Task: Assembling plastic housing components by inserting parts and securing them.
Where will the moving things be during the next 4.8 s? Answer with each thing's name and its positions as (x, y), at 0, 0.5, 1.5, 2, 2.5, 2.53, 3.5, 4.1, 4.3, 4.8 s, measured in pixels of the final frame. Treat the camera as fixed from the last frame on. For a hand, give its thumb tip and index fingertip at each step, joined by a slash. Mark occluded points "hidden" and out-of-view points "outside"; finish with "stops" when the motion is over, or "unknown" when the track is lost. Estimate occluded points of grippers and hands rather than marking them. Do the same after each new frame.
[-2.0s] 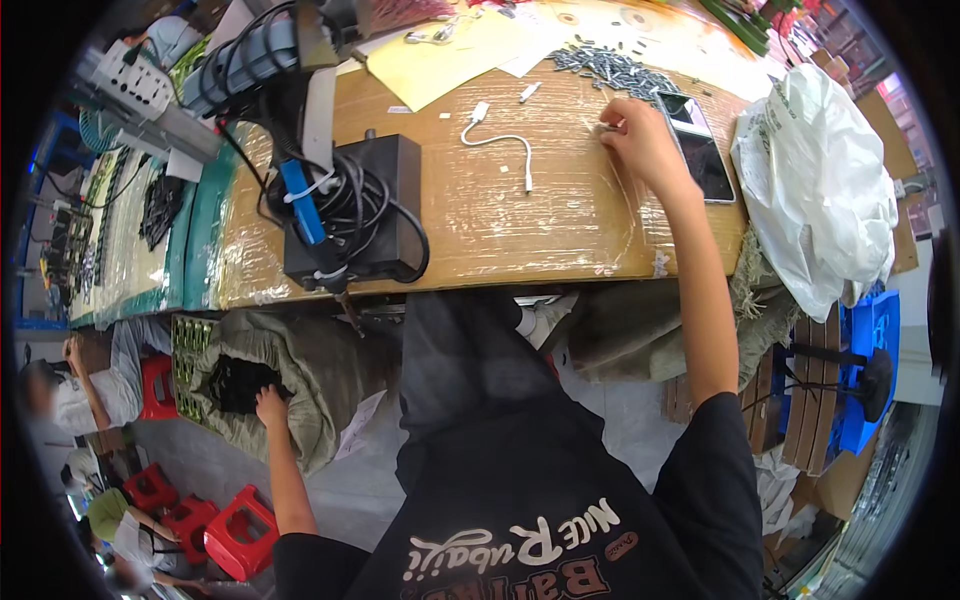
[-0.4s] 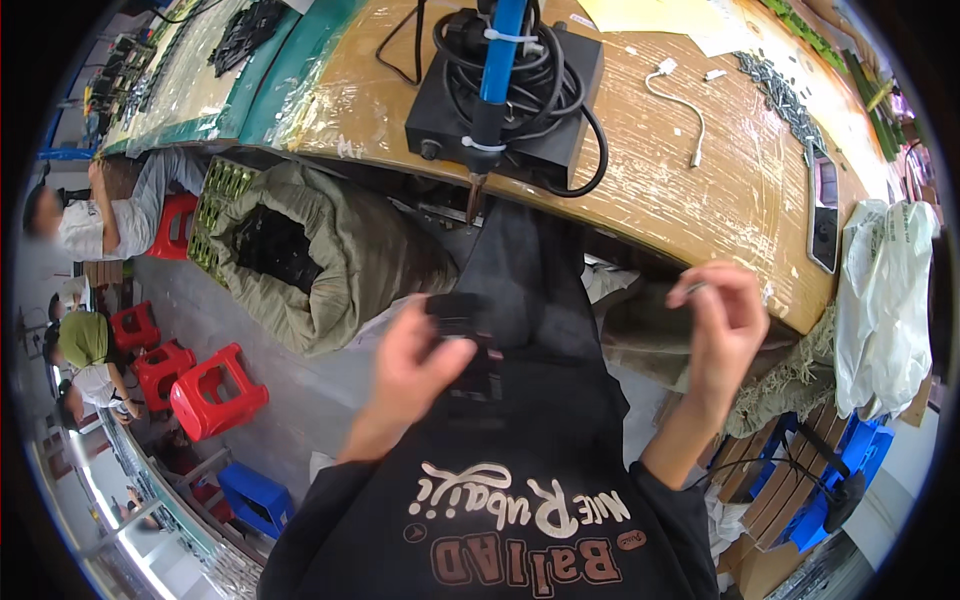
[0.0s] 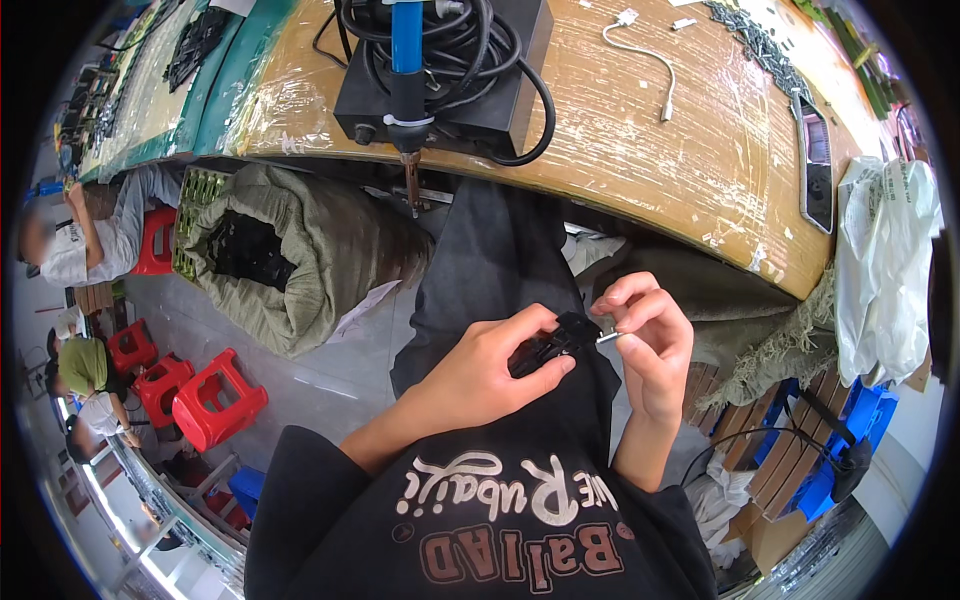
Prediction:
black plastic housing: (549, 346) (542, 350) (554, 355) (468, 366) (440, 306) (437, 304) (432, 298) (429, 292) stops
small metal pin: (607, 337) (572, 332) (578, 328) (535, 332) hidden hidden hidden hidden hidden hidden
left hand: (567, 368)/(551, 336) (564, 363)/(554, 339) (558, 341)/(555, 334) (473, 342)/(529, 346) (435, 278)/(430, 253) (432, 276)/(428, 252) (428, 269)/(421, 248) (424, 263)/(418, 247) stops
right hand: (614, 340)/(621, 324) (582, 332)/(587, 320) (588, 334)/(582, 317) (540, 335)/(532, 323) (495, 325)/(482, 291) (493, 331)/(480, 299) (484, 357)/(471, 318) unknown

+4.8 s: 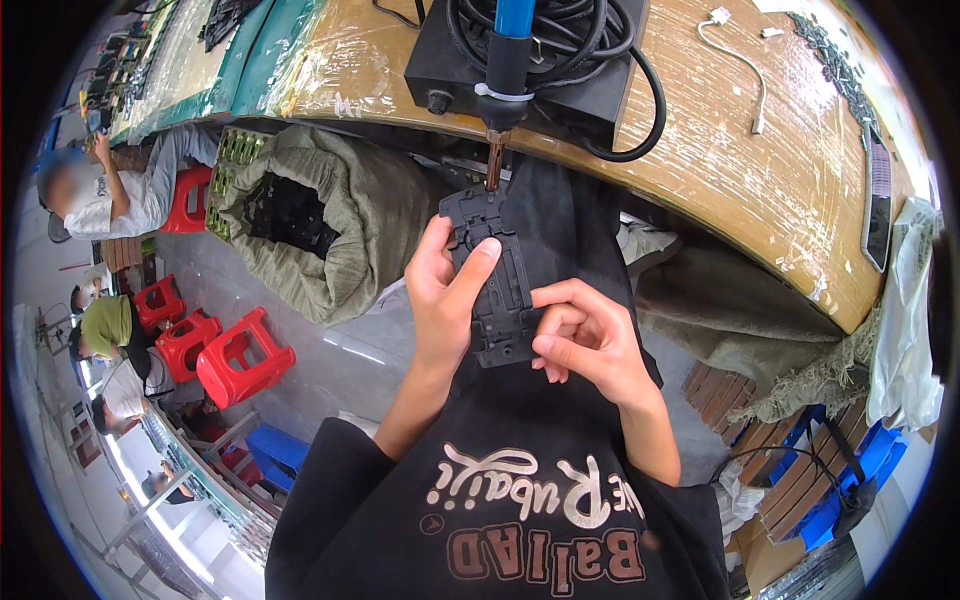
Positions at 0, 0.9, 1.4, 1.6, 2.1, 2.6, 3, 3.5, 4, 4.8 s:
black plastic housing: (494, 279) (498, 280) (493, 278) (493, 276) (496, 287) (511, 302) (539, 314) (847, 431) hidden hidden
left hand: (491, 243)/(484, 224) (500, 248)/(488, 229) (494, 245)/(482, 230) (493, 244)/(480, 229) (497, 255)/(485, 236) (517, 279)/(503, 242) (558, 312)/(542, 272) (294, 220)/(285, 214) (324, 225)/(314, 214) (302, 213)/(287, 210)

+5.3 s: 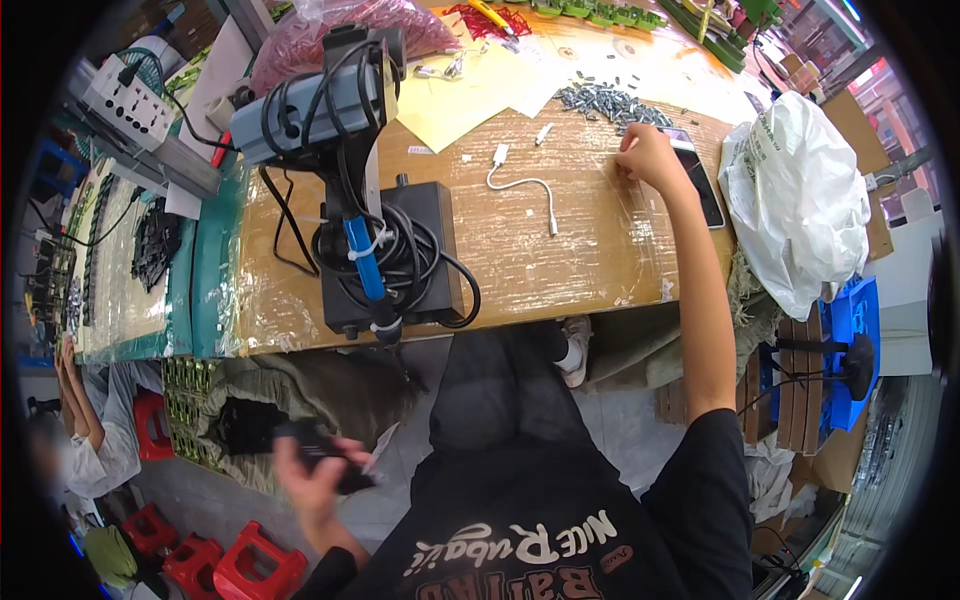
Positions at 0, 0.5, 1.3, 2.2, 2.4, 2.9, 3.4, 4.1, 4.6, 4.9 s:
black plastic housing: (324, 456) (559, 410) (582, 406) (460, 457) (450, 439) (441, 425) (441, 424) stops
small metal pin: hidden (607, 328) (595, 379) hidden hidden hidden hidden hidden hidden hidden
left hand: (339, 460)/(311, 424) (578, 413)/(568, 397) (594, 411)/(584, 392) (458, 425)/(451, 412) (438, 408)/(423, 403) (431, 393)/(416, 387) (433, 392)/(418, 383) (438, 393)/(412, 377) stops
right hand: (621, 158)/(626, 153) (615, 325)/(617, 314) (602, 381)/(608, 370) (489, 421)/(487, 395) (483, 464)/(469, 435) (471, 452)/(459, 422) (473, 449)/(462, 418) (465, 443)/(456, 414) stops

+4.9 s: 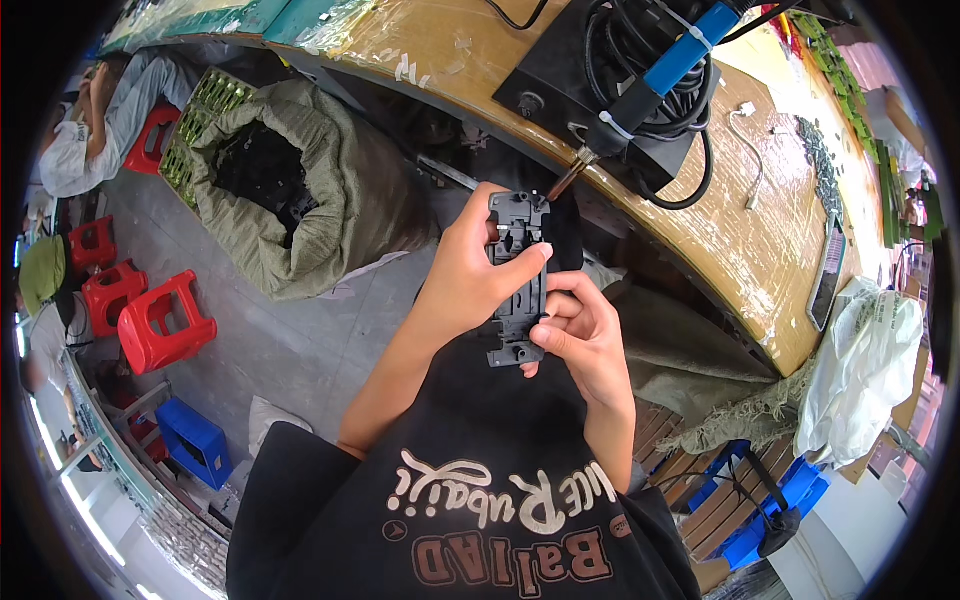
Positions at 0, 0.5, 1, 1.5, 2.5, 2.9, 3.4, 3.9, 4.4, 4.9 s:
black plastic housing: (519, 280) (520, 280) (517, 279) (534, 320) hidden hidden hidden hidden hidden hidden
black plastic housing: hidden hidden hidden hidden hidden hidden hidden (317, 219) (575, 403) (569, 406)
small metal pin: hidden hidden hidden hidden hidden hidden hidden hidden (684, 353) (636, 378)
left hand: (543, 250)/(523, 215) (543, 250)/(520, 216) (542, 250)/(525, 215) (556, 305)/(547, 265) (304, 188)/(291, 174) (304, 201)/(296, 186) (295, 191)/(283, 187) (302, 208)/(316, 197) (585, 395)/(632, 397) (595, 408)/(620, 409)
right hand: (533, 330)/(537, 288) (534, 329)/(535, 287) (534, 326)/(537, 285) (544, 360)/(551, 336) (738, 415)/(750, 412) (821, 256)/(828, 249) (815, 200)/(818, 192) (829, 205)/(830, 196) (695, 351)/(705, 342) (645, 376)/(652, 369)

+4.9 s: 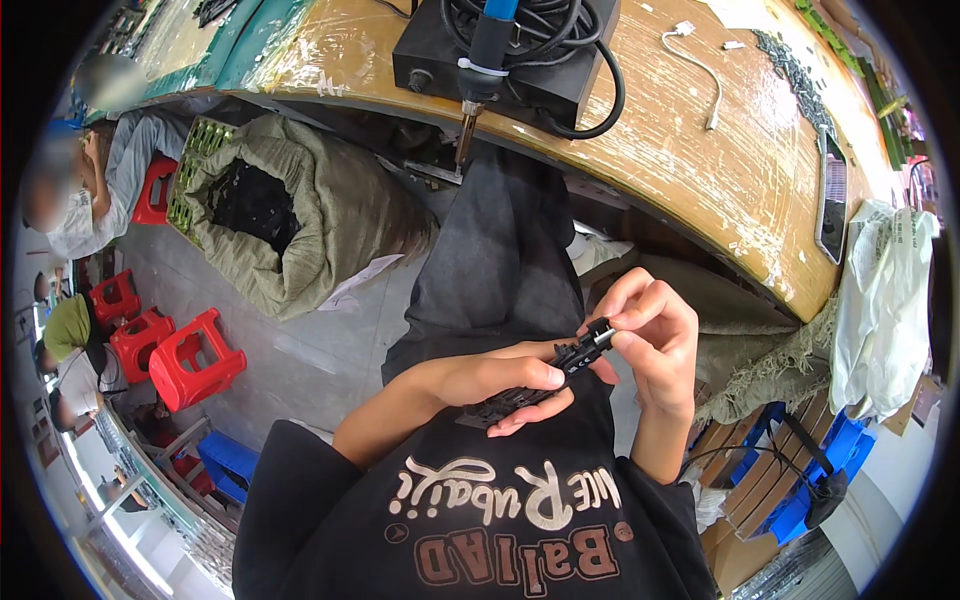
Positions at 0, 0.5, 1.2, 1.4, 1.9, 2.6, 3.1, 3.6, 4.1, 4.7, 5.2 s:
black plastic housing: (537, 378) (534, 375) (519, 374) (518, 374) (469, 299) (461, 258) (465, 256) (463, 250) stops
small metal pin: (605, 337) (595, 330) (582, 330) (576, 328) hidden hidden hidden hidden hidden hidden hidden
left hand: (557, 375)/(603, 378) (560, 367)/(591, 361) (548, 349)/(580, 358) (536, 338)/(582, 358) (481, 285)/(489, 244) (472, 237)/(461, 205) (476, 234)/(465, 202) (473, 229)/(458, 207) (474, 227)/(461, 194) (476, 231)/(461, 210) (478, 232)/(460, 209)
right hand: (615, 334)/(623, 326) (607, 328)/(612, 320) (592, 328)/(584, 309) (585, 325)/(578, 311) (516, 299)/(515, 265) (494, 315)/(498, 274) (498, 311)/(503, 270) stops

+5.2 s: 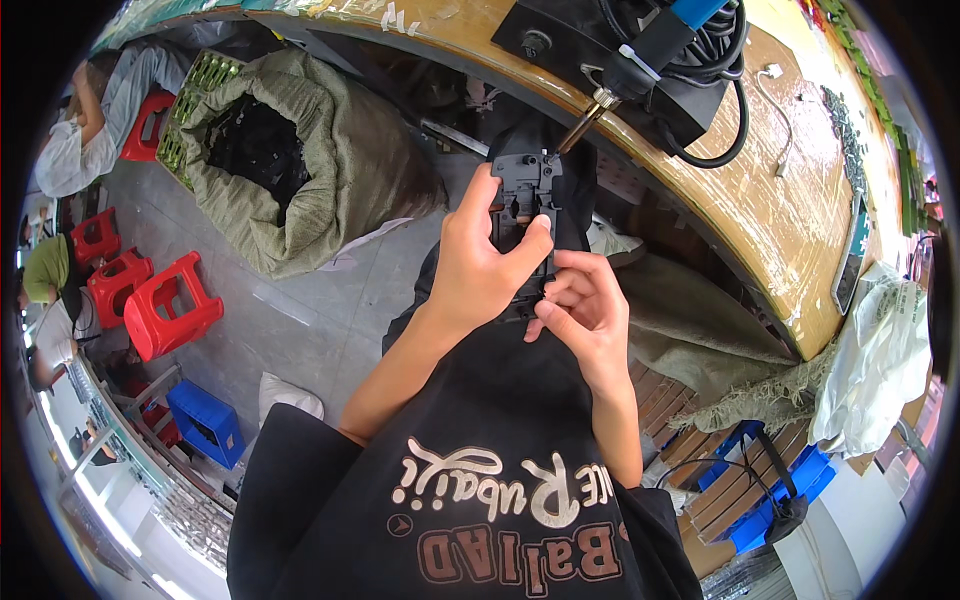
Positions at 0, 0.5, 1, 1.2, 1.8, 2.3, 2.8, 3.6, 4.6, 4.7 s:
black plastic housing: (525, 237) (525, 235) (521, 264) (521, 278) (709, 325) hidden hidden hidden hidden hidden
left hand: (543, 223)/(526, 195) (545, 218)/(538, 177) (540, 241)/(529, 199) (542, 255)/(527, 208) (335, 168)/(331, 156) (273, 164)/(262, 152) (286, 170)/(286, 154) (313, 139)/(324, 134) (210, 203)/(211, 211) (182, 198)/(181, 207)
right hand: (541, 307)/(555, 260) (547, 311)/(560, 257) (545, 321)/(554, 280) (544, 334)/(550, 295) (685, 359)/(707, 345) (726, 394)/(740, 399) (797, 385)/(811, 389) (835, 169)/(832, 169) (830, 230)/(832, 218) (835, 237)/(839, 222)

